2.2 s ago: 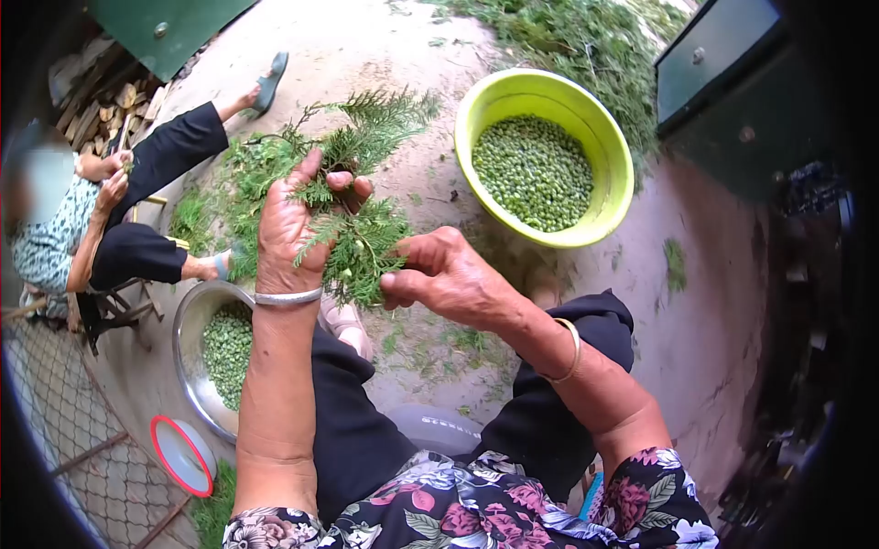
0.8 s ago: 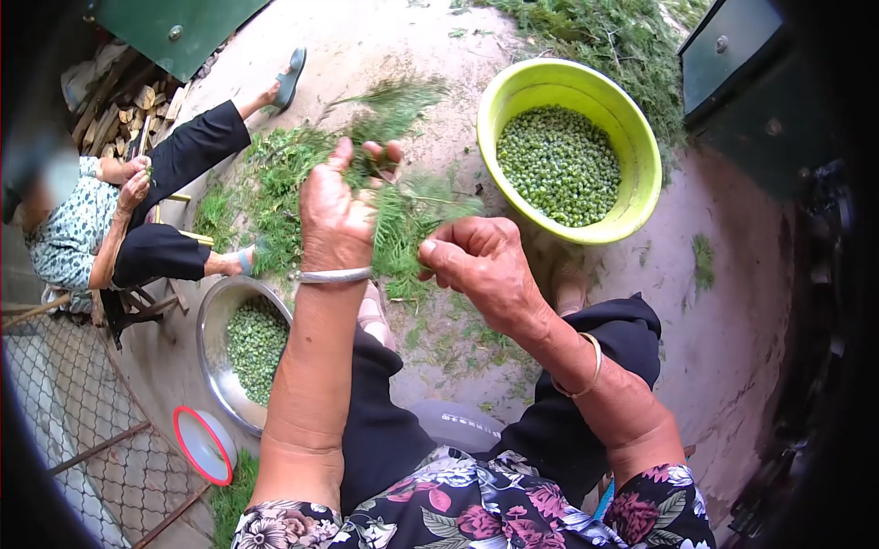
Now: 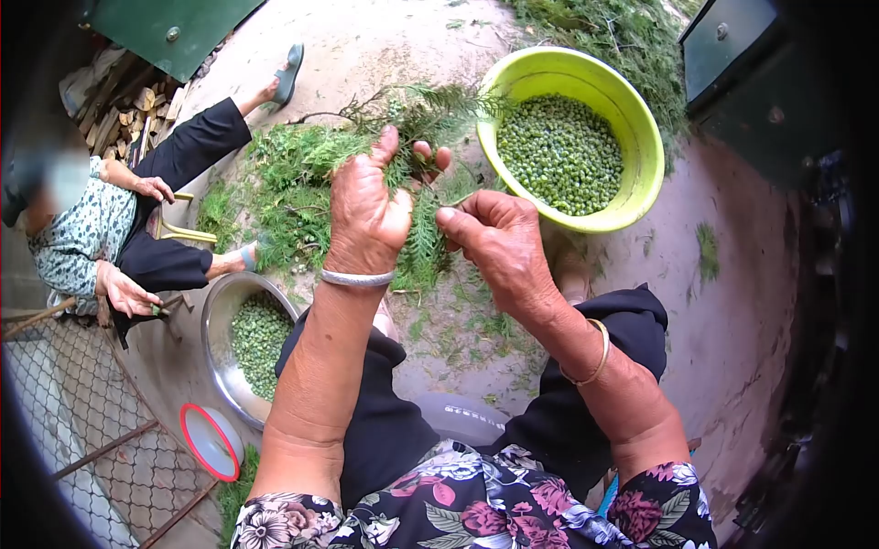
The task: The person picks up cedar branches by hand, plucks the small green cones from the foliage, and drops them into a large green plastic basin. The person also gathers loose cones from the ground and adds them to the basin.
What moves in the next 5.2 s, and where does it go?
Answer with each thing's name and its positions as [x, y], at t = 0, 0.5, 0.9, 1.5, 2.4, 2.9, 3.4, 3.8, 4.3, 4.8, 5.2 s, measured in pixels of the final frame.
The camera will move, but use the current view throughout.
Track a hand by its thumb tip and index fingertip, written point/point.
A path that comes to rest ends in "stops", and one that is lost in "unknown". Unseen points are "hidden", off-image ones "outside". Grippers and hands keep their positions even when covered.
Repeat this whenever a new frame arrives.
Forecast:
flat cedar branch with sparse fronds: [416, 151] [403, 163] [384, 147] [346, 129] [509, 203] [455, 77] [412, 196] [468, 72] hidden hidden hidden
bushy cedar branch with curved stem and cones: hidden hidden hidden hidden hidden hidden hidden hidden [402, 179] [402, 179] [384, 183]
left hand: [390, 130]/[402, 141] [363, 135]/[370, 146] [343, 135]/[350, 142] [308, 122]/[318, 126] [443, 183]/[473, 148] [457, 176]/[468, 174] [429, 248]/[430, 260] [451, 44]/[468, 71] [404, 231]/[397, 229] [404, 235]/[401, 230] [408, 203]/[411, 189]
right hand: [440, 215]/[449, 231] [452, 220]/[457, 243] [438, 247]/[424, 249] [405, 322]/[409, 324] [518, 182]/[496, 229] [516, 201]/[496, 211] [494, 254]/[504, 262] [545, 203]/[538, 210] [563, 224]/[558, 229] [542, 232]/[537, 230] [543, 222]/[536, 233]

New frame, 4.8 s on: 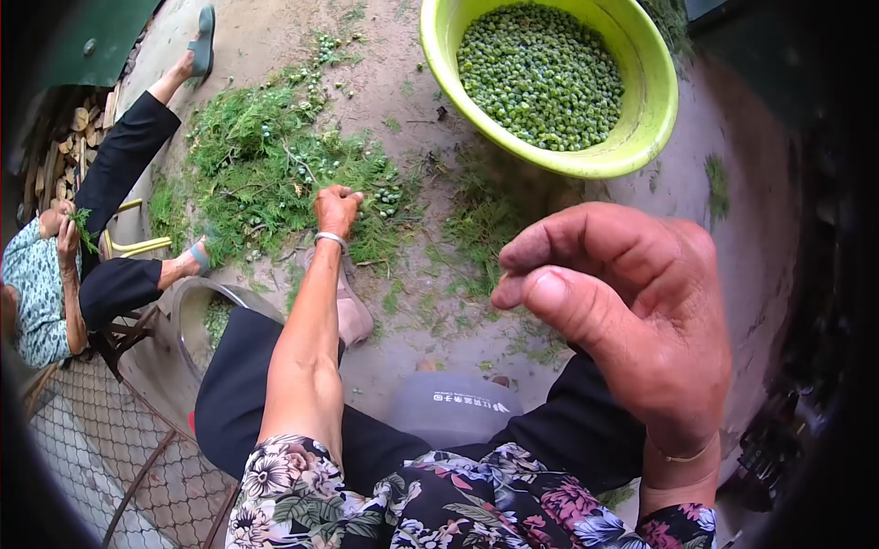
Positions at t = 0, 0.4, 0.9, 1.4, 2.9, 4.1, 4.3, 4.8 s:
small cedar sprig: hidden [347, 146] [346, 221] hidden hidden hidden hidden hidden
bushy cedar branch with curved stem and cones: [295, 159] [293, 158] [291, 157] [290, 157] [454, 279] [720, 96] [712, 119] [729, 87]
left hand: [356, 198]/[352, 192] [328, 184]/[331, 162] [311, 219]/[321, 219] [328, 187]/[328, 190] [374, 261]/[391, 218] [429, 253]/[423, 210] [450, 293]/[428, 247] [503, 223]/[474, 204]
right hand: [537, 285]/[526, 263] [539, 277]/[522, 276] [572, 259]/[554, 266] [556, 296]/[544, 276] [431, 342]/[438, 294] [626, 225]/[595, 119] [603, 259]/[575, 193] [632, 188]/[623, 150]

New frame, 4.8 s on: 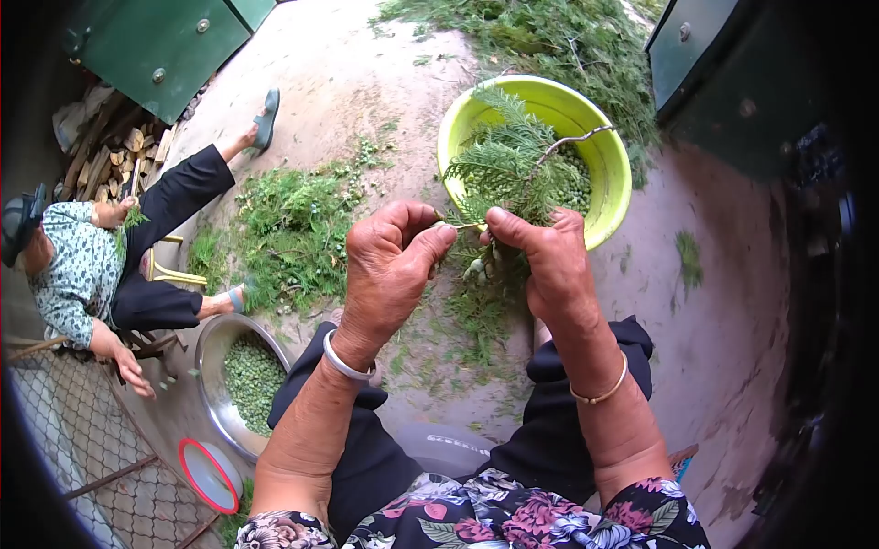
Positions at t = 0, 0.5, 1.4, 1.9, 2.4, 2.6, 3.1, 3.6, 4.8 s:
bushy cedar branch with curved stem and cones: [511, 176] [506, 174] [532, 192] [520, 178] [501, 190] [515, 184] [508, 184] [496, 189] [490, 190]
handful of small green cones: hidden hidden [423, 226] [431, 227] [438, 227] [441, 227] [434, 237] [427, 246] [439, 233]
left hand: [454, 232]/[446, 228] [466, 230]/[466, 232] [407, 192]/[424, 197] [468, 230]/[452, 234] [451, 234]/[454, 228] [439, 217]/[451, 198] [477, 244]/[467, 233] [432, 208]/[442, 218] [438, 217]/[441, 217]
right hand: [494, 216]/[495, 206] [498, 201]/[497, 211] [543, 183]/[533, 183] [491, 210]/[486, 196] [492, 204]/[495, 201] [501, 198]/[501, 186] [490, 209]/[493, 189] [496, 201]/[494, 194] [508, 187]/[497, 185]

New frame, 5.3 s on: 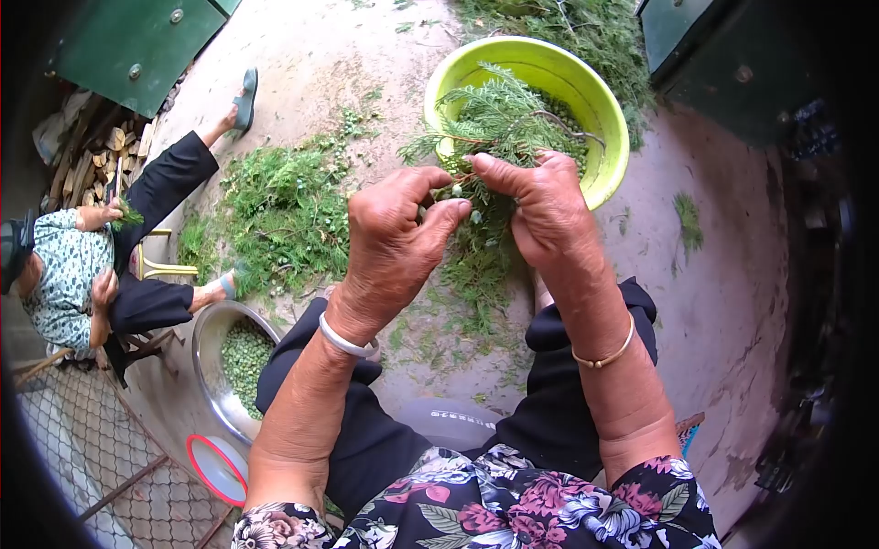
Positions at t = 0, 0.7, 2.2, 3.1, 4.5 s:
handful of small green cones: [410, 193] [381, 196] [404, 213] hidden [393, 250]
left hand: [454, 205]/[447, 184] [382, 160]/[406, 156] [459, 200]/[442, 193] [438, 184]/[437, 183] [429, 189]/[432, 204]
right hand: [479, 160]/[478, 140] [486, 154]/[486, 137] [482, 157]/[483, 147] [467, 173]/[466, 167] [512, 140]/[506, 140]

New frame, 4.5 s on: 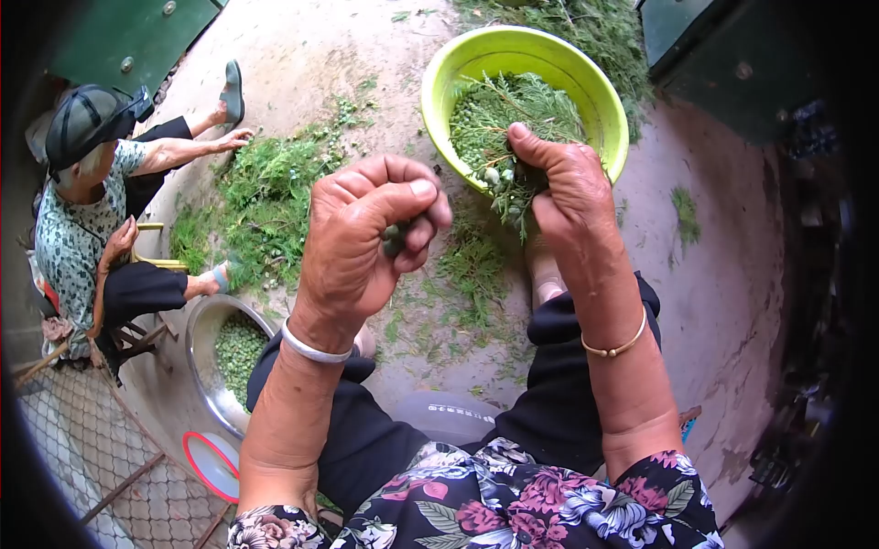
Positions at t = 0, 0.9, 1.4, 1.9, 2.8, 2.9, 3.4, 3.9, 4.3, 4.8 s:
bushy cedar branch with curved stem and cones: [515, 130] [496, 132] [480, 136] [459, 149] [514, 137] [530, 128] [628, 97] [531, 89] [453, 112] [483, 103]
handful of small green cones: [394, 239] [420, 217] hidden hidden [444, 239] [437, 224] [480, 146] hidden hidden hidden
left hand: [433, 174]/[435, 190] [421, 168]/[439, 180] [452, 186]/[441, 188] [458, 187]/[454, 193] [447, 199]/[477, 207] [426, 181]/[463, 188] [469, 100]/[487, 118] [477, 149]/[480, 149] [456, 162]/[464, 152] [455, 174]/[451, 169]
right hand: [516, 126]/[510, 126] [517, 120]/[502, 119] [482, 140]/[475, 135] [462, 160]/[461, 158] [521, 127]/[521, 129] [538, 117]/[536, 110] [626, 86]/[625, 97] [543, 96]/[534, 90] [479, 110]/[458, 112] [465, 132]/[462, 125]

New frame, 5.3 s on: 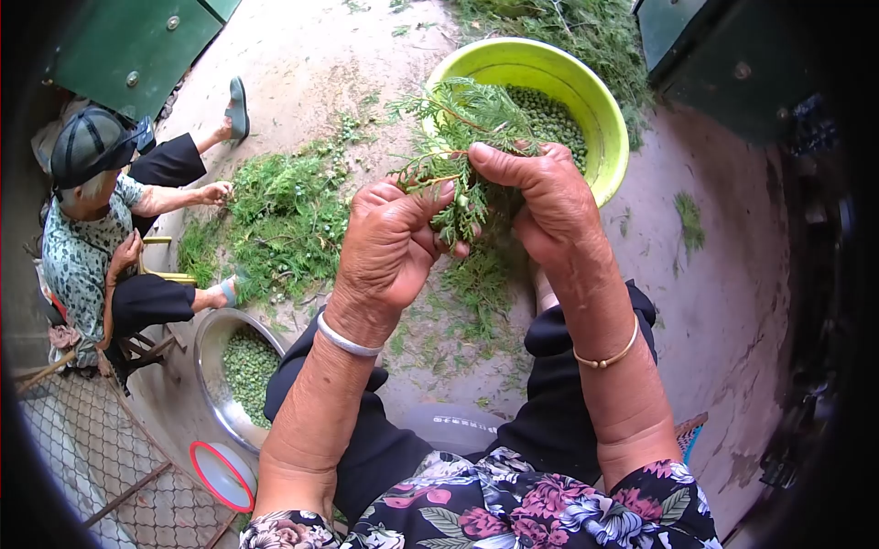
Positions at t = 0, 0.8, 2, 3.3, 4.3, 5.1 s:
bushy cedar branch with curved stem and cones: [467, 137] [464, 130] [472, 131] [462, 151] [497, 128] [490, 145]
left hand: [438, 183]/[456, 171] [415, 187]/[418, 184] [414, 182]/[426, 182] [436, 193]/[451, 191] [407, 189]/[410, 189] [447, 233]/[455, 231]
right hand: [478, 151]/[473, 142] [455, 162]/[452, 148] [448, 160]/[446, 152] [471, 152]/[468, 156] [482, 141]/[481, 138] [481, 144]/[476, 152]

